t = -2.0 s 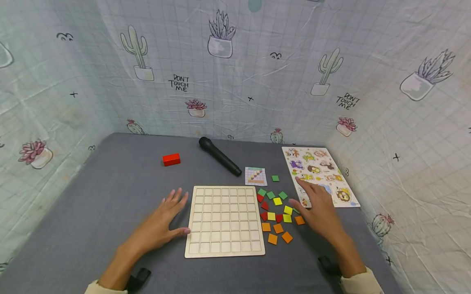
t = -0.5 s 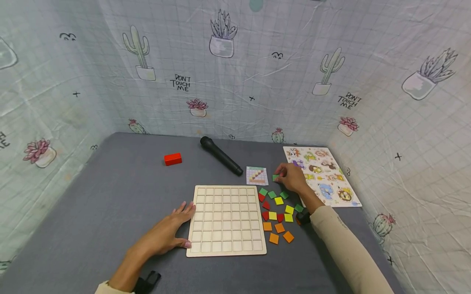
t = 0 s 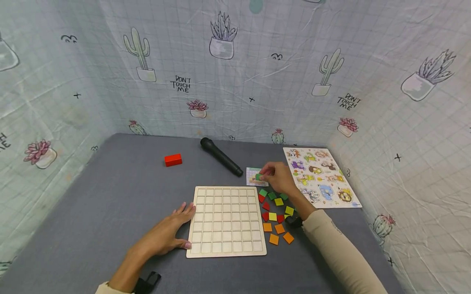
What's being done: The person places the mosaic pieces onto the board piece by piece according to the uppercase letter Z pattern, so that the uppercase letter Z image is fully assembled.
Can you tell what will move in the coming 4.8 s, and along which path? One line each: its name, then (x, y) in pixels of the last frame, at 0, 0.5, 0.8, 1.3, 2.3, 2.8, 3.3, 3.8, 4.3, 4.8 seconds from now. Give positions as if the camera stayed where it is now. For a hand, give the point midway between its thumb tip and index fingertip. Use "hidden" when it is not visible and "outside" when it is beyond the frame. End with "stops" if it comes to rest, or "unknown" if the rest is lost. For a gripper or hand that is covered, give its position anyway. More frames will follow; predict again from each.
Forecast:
green square mosaic tile: (258, 176) (237, 181) (224, 185) (212, 189) (210, 192) stops
right hand: (259, 176) (237, 181) (224, 185) (211, 189) (212, 190) (232, 187) (254, 189) (263, 191) (261, 193) (259, 187)

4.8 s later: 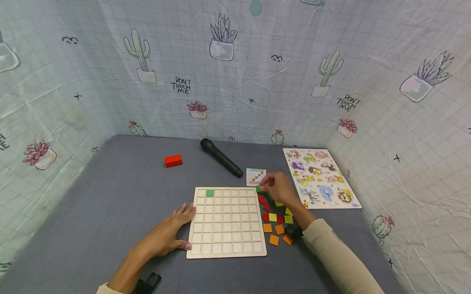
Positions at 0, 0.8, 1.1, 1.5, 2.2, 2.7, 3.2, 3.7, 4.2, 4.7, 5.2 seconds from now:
green square mosaic tile: (259, 189) (229, 189) (220, 191) stops
green square mosaic tile: (272, 196) (272, 196) (272, 196) (272, 196) hidden hidden (272, 196) (268, 197) (268, 198) (265, 192) (243, 188)
right hand: (260, 188) (229, 188) (219, 190) (217, 192) (232, 189) (258, 190) (271, 196) (267, 194) (267, 199) (265, 191) (243, 188)

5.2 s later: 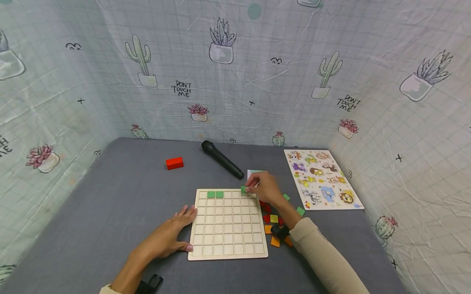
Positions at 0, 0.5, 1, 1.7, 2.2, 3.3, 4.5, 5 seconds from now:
green square mosaic tile: (244, 189) (229, 192) stops
green square mosaic tile: (286, 197) (286, 197) (286, 197) hidden hidden (283, 196) (248, 191) (237, 193)
right hand: (244, 189) (228, 192) (227, 195) (252, 191) (273, 193) (282, 198) (249, 190) (237, 192)

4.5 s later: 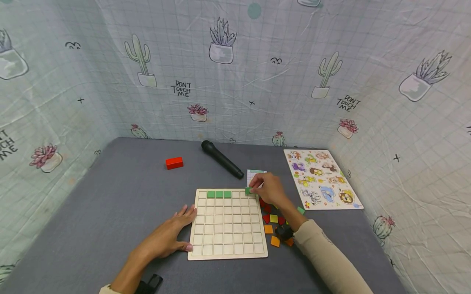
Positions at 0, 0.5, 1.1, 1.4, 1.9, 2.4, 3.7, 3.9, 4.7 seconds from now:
green square mosaic tile: (248, 191) (237, 192) stops
green square mosaic tile: (301, 210) (301, 210) (301, 210) (301, 210) (301, 210) (301, 210) (299, 211) (296, 207) (267, 197)
right hand: (248, 190) (236, 192) (237, 194) (246, 193) (269, 199) (293, 211) (296, 212) (295, 207) (267, 197)

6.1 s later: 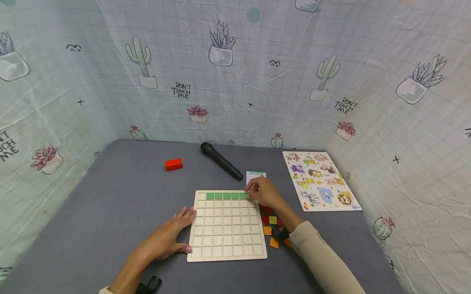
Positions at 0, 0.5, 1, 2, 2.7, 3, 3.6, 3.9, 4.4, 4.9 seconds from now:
red quarter-circle mosaic tile: (262, 204) (262, 204) (261, 203) (260, 198) (253, 196) (248, 199) (243, 202) stops
right hand: (245, 195) (259, 201) (260, 206) (257, 200) (251, 197) (247, 198) (242, 201) (241, 201) (249, 198) (267, 197)

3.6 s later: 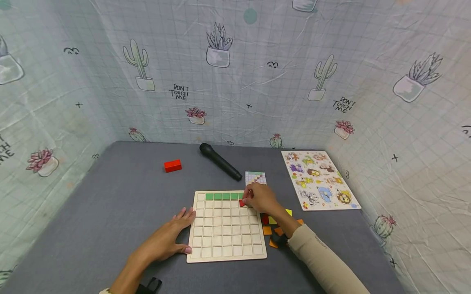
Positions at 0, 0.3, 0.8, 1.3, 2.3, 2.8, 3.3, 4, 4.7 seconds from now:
yellow square mosaic tile: hidden hidden hidden (276, 206) (271, 204) (256, 200) (241, 201) (235, 203) (235, 203)
right hand: (242, 201) (240, 202) (248, 199) (266, 198) (271, 203) (257, 199) (241, 201) (234, 204) (253, 204)

